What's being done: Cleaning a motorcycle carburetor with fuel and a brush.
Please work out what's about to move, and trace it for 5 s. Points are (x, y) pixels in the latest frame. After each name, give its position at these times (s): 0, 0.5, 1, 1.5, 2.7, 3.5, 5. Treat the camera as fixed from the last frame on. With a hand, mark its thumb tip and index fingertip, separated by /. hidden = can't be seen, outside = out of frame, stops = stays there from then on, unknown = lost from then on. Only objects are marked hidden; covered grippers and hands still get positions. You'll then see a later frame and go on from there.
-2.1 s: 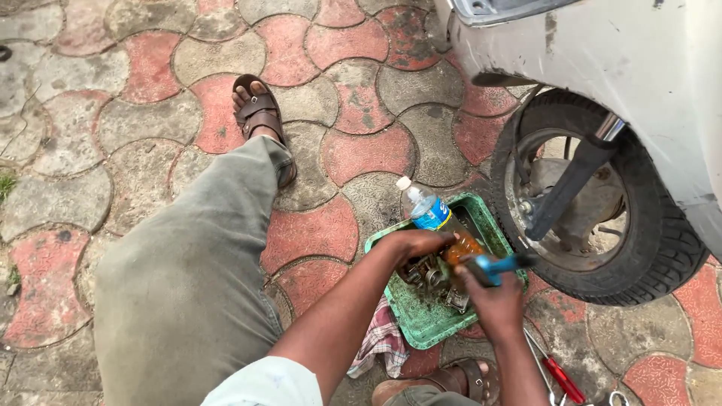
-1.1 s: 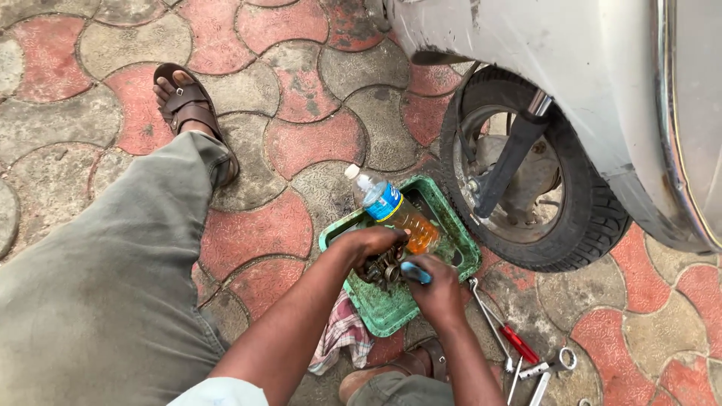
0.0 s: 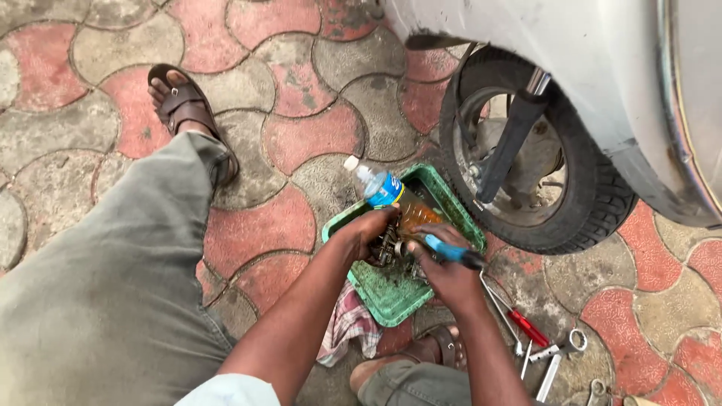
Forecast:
blue-handled paintbrush: (438, 247) (428, 249) (421, 247) (402, 259) (459, 239) (415, 250) (427, 253)
left hand: (397, 205)/(405, 230) (404, 203)/(407, 220) (398, 203)/(410, 225) (400, 208)/(409, 235) (393, 203)/(415, 223) (381, 189)/(417, 208) (405, 194)/(399, 229)
right hand: (415, 245)/(418, 230) (412, 254)/(412, 234) (413, 254)/(410, 232) (407, 262)/(402, 236) (429, 244)/(432, 227) (407, 253)/(413, 240) (422, 261)/(423, 245)

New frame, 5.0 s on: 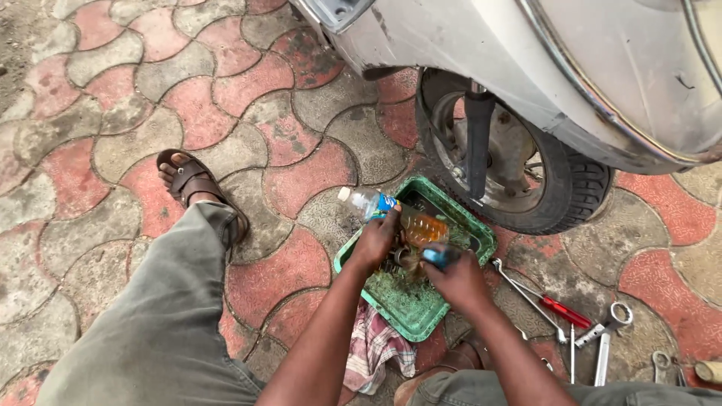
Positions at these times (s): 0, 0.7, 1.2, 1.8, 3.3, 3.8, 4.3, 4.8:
blue-handled paintbrush: (432, 257) (427, 263) (462, 259) (450, 267) (434, 253) stops
plastic fuel bottle with blue label: (396, 217) (396, 217) (396, 217) (396, 217) (439, 320) (430, 337) (423, 340) (422, 340)
left hand: (395, 206)/(400, 240) (395, 209)/(398, 233) (388, 214)/(407, 234) (373, 221)/(390, 238) (398, 221)/(402, 228) (389, 214)/(395, 226) (398, 224)/(401, 232) (397, 222)/(405, 233)
right hand: (427, 265)/(426, 250) (418, 263)/(421, 243) (437, 252)/(438, 249) (436, 268)/(437, 271) (451, 318)/(442, 326) (438, 332)/(438, 338) (427, 331)/(426, 345) (421, 331)/(424, 339)

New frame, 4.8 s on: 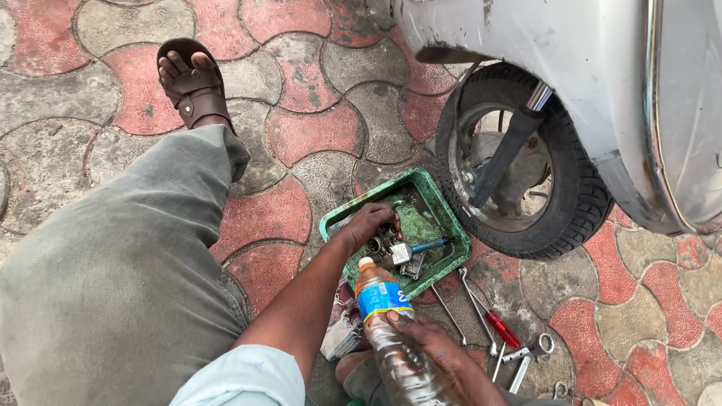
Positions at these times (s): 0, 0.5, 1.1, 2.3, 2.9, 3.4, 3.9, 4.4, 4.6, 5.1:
plastic fuel bottle with blue label: (393, 325) (398, 328) (405, 332) (400, 331) (394, 332) (404, 322) (411, 318) (417, 334) (469, 330) (496, 277)
left hand: (395, 210)/(397, 223) (395, 214)/(395, 221) (411, 215)/(394, 220) (389, 207)/(390, 220) (368, 195)/(379, 210) (378, 189)/(382, 216) (389, 197)/(385, 213) (398, 213)/(396, 219) (398, 214)/(386, 205) (405, 227)/(391, 218)
right hand: (393, 317)/(388, 326) (396, 316)/(392, 326) (403, 311)/(390, 322) (405, 314)/(395, 332) (405, 322)/(389, 324) (412, 307)/(401, 311) (418, 303)/(404, 302) (427, 331)/(411, 332) (454, 335)/(464, 296) (513, 277)/(482, 246)

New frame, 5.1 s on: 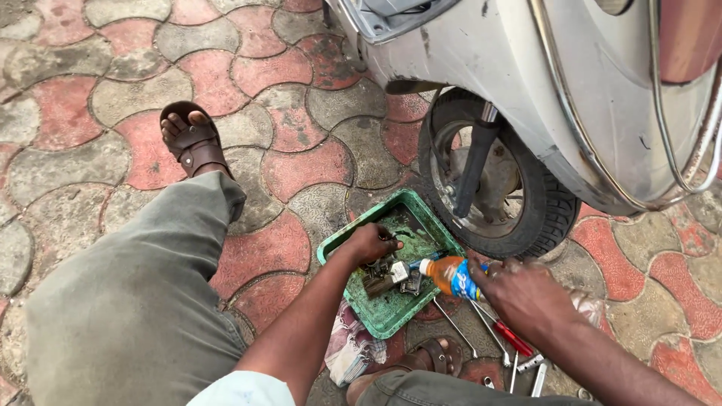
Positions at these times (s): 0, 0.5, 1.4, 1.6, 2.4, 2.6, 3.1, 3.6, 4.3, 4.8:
metal carburetor: (378, 265) (383, 267) (379, 237) (383, 218) (370, 228) (366, 233) (367, 238) (364, 235) (365, 240) (364, 243)
plastic fuel bottle with blue label: (491, 285) (499, 292) (475, 289) (495, 277) (419, 348) (387, 340) (389, 329) (393, 331) (401, 337) (407, 338)
left hand: (402, 246)/(390, 239) (403, 249)/(385, 242) (389, 217)/(380, 214) (391, 187)/(384, 187) (375, 199)/(375, 209) (371, 211)/(372, 210) (374, 218)/(368, 211) (369, 219)/(364, 213) (366, 235)/(371, 222) (366, 245)/(370, 228)
right hand: (506, 284)/(474, 257) (509, 296)/(482, 267) (479, 316)/(487, 275) (491, 313)/(499, 256) (427, 314)/(410, 308) (393, 315)/(370, 337) (391, 305)/(381, 319) (392, 307)/(377, 323) (393, 308)/(384, 322) (395, 305)/(384, 318)

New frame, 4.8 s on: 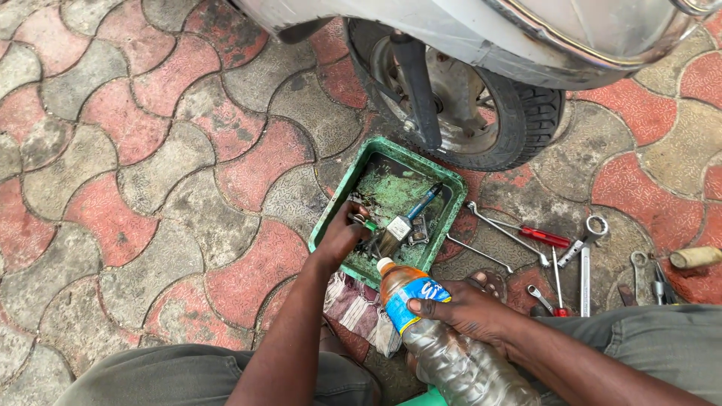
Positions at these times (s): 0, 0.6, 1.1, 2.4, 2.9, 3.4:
plastic fuel bottle with blue label: (440, 328) (442, 334) (441, 343) (443, 339) (445, 335) (437, 347)
left hand: (367, 235)/(364, 213) (370, 232)/(362, 219) (363, 221)/(351, 220) (367, 219)/(368, 219) (358, 208)/(346, 227) (359, 211)/(357, 217)
right hand: (413, 304)/(412, 310) (414, 312)/(412, 311) (413, 322)/(412, 319) (413, 309)/(410, 309) (415, 308)/(412, 305) (410, 322)/(413, 317)

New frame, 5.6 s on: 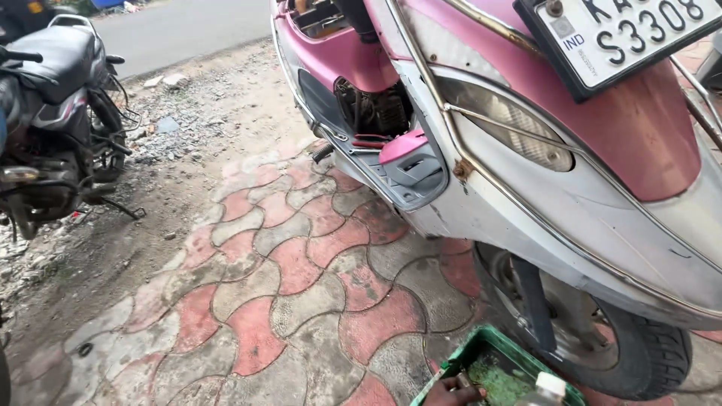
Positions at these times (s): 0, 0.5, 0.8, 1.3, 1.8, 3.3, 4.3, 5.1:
metal carburetor: (468, 391) (458, 390) (463, 390) (456, 389) (451, 380) (451, 391) (453, 381) (433, 388)
left hand: (478, 387)/(467, 393) (455, 364)/(466, 380) (461, 369)/(463, 372) (459, 385)/(463, 375) (452, 351)/(454, 360) (443, 366)/(454, 367) (443, 371)/(460, 360) (443, 353)/(464, 354)

